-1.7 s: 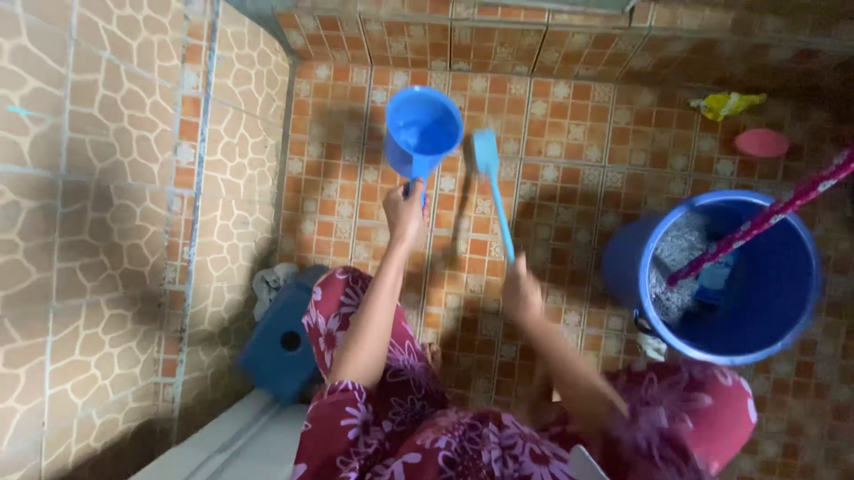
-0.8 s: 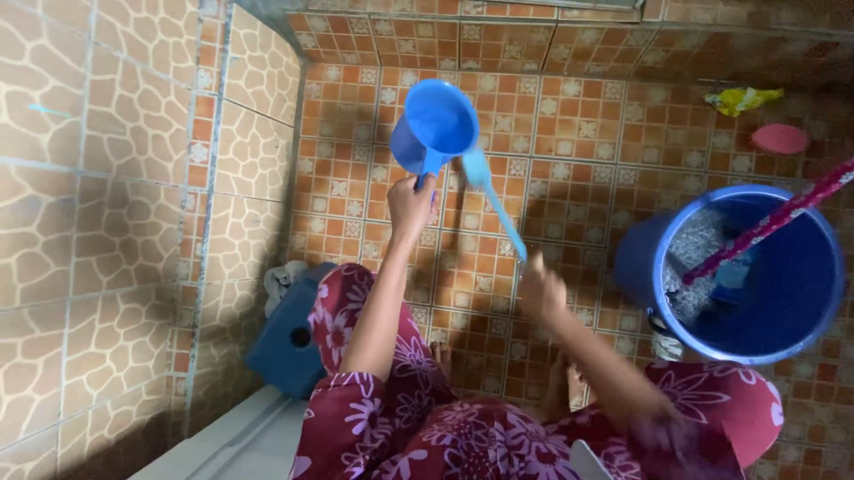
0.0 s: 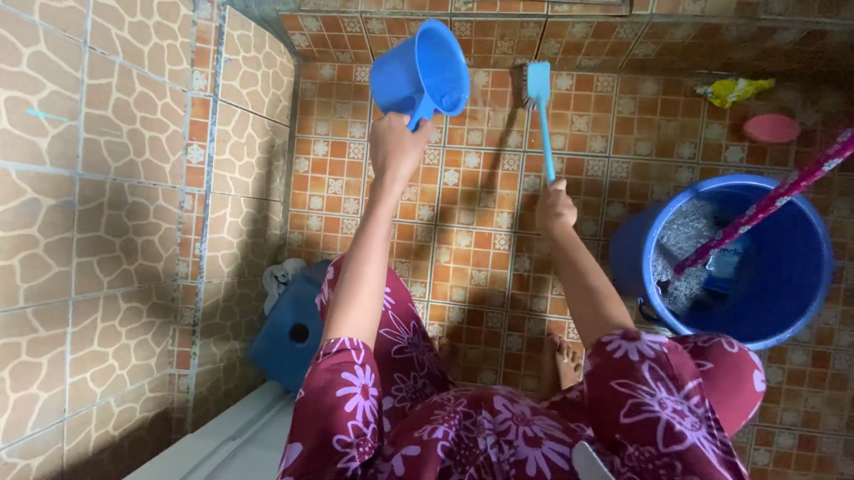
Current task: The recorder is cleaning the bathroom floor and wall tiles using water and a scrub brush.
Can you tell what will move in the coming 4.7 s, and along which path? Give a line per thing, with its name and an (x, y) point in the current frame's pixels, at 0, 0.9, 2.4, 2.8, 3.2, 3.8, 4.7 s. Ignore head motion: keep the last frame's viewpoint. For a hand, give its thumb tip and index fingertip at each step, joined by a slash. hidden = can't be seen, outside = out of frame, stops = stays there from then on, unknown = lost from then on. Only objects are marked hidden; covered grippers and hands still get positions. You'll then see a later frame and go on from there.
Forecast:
blue plastic water dipper: (419, 77) (485, 49) (569, 27) outside outside outside hidden
light blue long-handled scrub brush: (544, 127) (486, 227) (580, 121) (589, 181) outside outside outside
left hand: (427, 117)/(424, 136) (490, 96)/(472, 107) (548, 136)/(532, 147) (680, 137)/(640, 155) outside outside unknown
right hand: (544, 197)/(558, 190) (518, 292)/(530, 277) (557, 159)/(563, 166) (590, 224)/(591, 230) outside outside outside

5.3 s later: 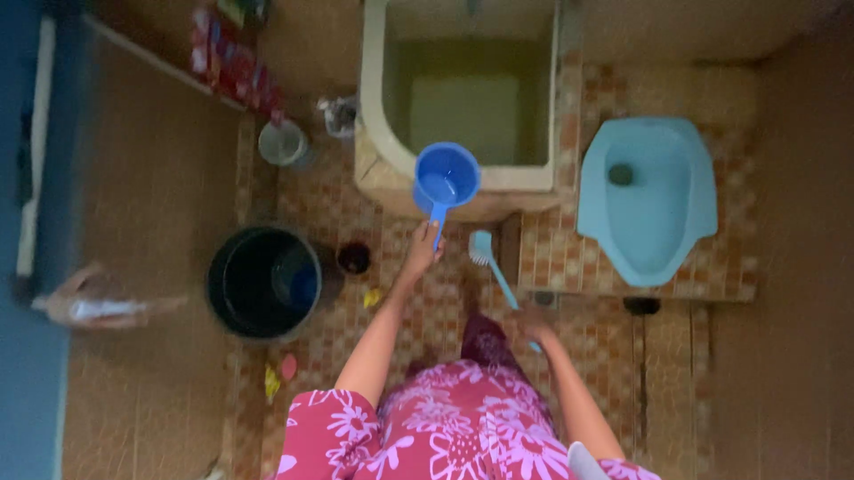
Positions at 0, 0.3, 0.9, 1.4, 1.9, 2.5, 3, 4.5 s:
blue plastic water dipper: (444, 180) (454, 118) (454, 122) (477, 110) (447, 98) (321, 264) (300, 457) outside
light blue long-handled scrub brush: (502, 281) (506, 260) (501, 261) (509, 259) (491, 245) (413, 250) (353, 365) outside
left hand: (437, 220)/(439, 232) (457, 148)/(453, 163) (460, 146)/(455, 150) (464, 127)/(463, 137) (435, 146)/(438, 160) (349, 316)/(364, 320) (356, 475)/(389, 469) outside
right hand: (512, 317)/(513, 311) (520, 289)/(524, 292) (511, 282)/(515, 282) (520, 287)/(523, 284) (510, 267)/(519, 271) (437, 260)/(442, 258) (365, 362)/(366, 352) outside

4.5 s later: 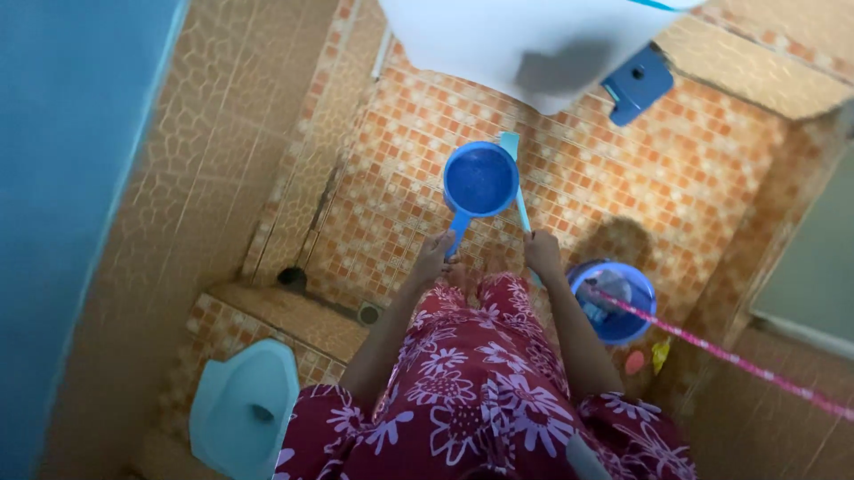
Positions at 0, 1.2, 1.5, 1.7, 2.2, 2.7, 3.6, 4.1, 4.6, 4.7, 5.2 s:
blue plastic water dipper: (479, 183) (328, 89) (297, 80) (295, 93) (319, 133) (320, 130) (314, 166) (308, 168) (308, 169) (306, 170) (300, 181)
light blue long-handled scrub brush: (522, 207) (335, 70) (310, 63) (350, 79) (373, 120) (381, 123) (363, 144) (351, 164) (356, 178) (358, 170) (352, 181)
left hand: (451, 230)/(456, 246) (340, 130)/(353, 152) (311, 123)/(325, 134) (309, 135)/(319, 148) (329, 156)/(338, 161) (314, 141)/(317, 144) (315, 184)/(318, 184) (310, 182)/(313, 184) (309, 184)/(312, 185) (308, 186)/(311, 187) (301, 196)/(302, 197)
right hand: (524, 231)/(529, 243) (382, 97)/(384, 82) (365, 90)/(375, 97) (381, 109)/(378, 99) (391, 144)/(397, 145) (394, 149)/(397, 151) (392, 169)/(386, 180) (386, 177)/(388, 168) (385, 181)/(385, 175) (390, 167)/(397, 169) (390, 190)/(389, 183)

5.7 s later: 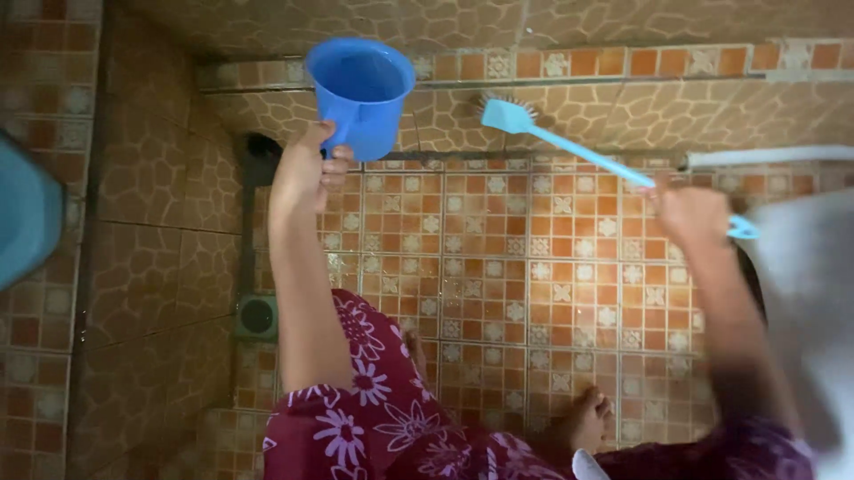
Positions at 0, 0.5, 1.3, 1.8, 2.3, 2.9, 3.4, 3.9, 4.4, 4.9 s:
blue plastic water dipper: (359, 97) (319, 70) (324, 54) (368, 70) (389, 96) (405, 131) (433, 129) (440, 124) (470, 128) (496, 123)
light blue long-handled scrub brush: (600, 161) (452, 86) (505, 96) (513, 111) (702, 129) (659, 149) (557, 210) (587, 194) (544, 203) (520, 211)
left hand: (327, 124)/(334, 124) (296, 113)/(304, 119) (291, 76)/(300, 85) (326, 104)/(333, 106) (354, 129)/(358, 132) (371, 156)/(378, 162) (395, 153)/(397, 162) (404, 154)/(406, 166) (430, 156)/(433, 163) (464, 148)/(464, 157)
right hand: (642, 193)/(664, 192) (469, 95)/(498, 104) (531, 104)/(542, 108) (534, 124)/(557, 140) (751, 172)/(777, 196) (660, 206)/(664, 228) (520, 239)/(512, 245) (536, 214)/(536, 216) (543, 214)/(547, 217) (528, 218)/(525, 224)

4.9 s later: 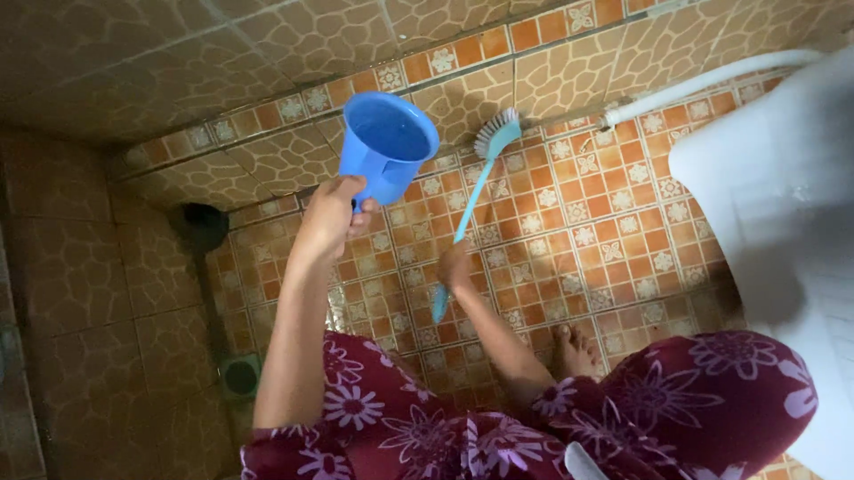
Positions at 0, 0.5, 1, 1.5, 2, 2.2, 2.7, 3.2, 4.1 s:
blue plastic water dipper: (386, 147) (448, 87) (411, 123) (316, 190) (355, 184) (378, 181) (355, 181) (328, 180) (299, 178)
light blue long-handled scrub brush: (471, 207) (473, 204) (470, 210) (495, 212) (497, 212) (491, 209) (500, 205) (537, 200) (492, 162)
left hand: (361, 181)/(365, 188) (429, 82)/(426, 97) (366, 157)/(370, 166) (287, 229)/(298, 236) (330, 224)/(334, 232) (353, 217)/(360, 227) (336, 219)/(345, 225) (309, 220)/(317, 225) (280, 232)/(289, 240)
right hand: (481, 210)/(479, 218) (489, 209)/(494, 211) (471, 238)/(480, 233) (482, 227)/(480, 241) (502, 193)/(504, 189) (496, 200)/(502, 199) (443, 282)/(453, 282) (533, 231)/(512, 229) (470, 181)/(458, 192)

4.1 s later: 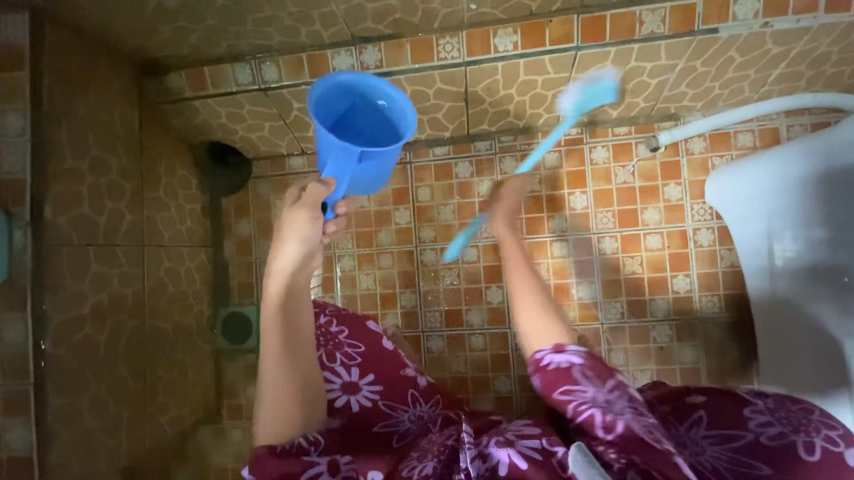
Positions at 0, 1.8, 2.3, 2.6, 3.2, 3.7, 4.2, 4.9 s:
blue plastic water dipper: (360, 131) (408, 117) (415, 104) (393, 81) (378, 53) (359, 68) (396, 109) (400, 101)
light blue long-handled scrub brush: (532, 160) (561, 164) (506, 153) (574, 123) (486, 126) (517, 120) (484, 155) (480, 167)
left hand: (331, 182)/(337, 192) (371, 161)/(377, 170) (381, 160)/(388, 168) (365, 139)/(373, 145) (361, 108)/(372, 130) (338, 112)/(352, 132) (381, 152)/(390, 167) (390, 159)/(388, 172)
right hand: (507, 174)/(491, 184) (570, 189)/(575, 179) (518, 176)/(523, 175) (571, 155)/(582, 168) (507, 165)/(514, 153) (535, 148)/(536, 153) (486, 148)/(478, 137) (470, 115)/(459, 127)

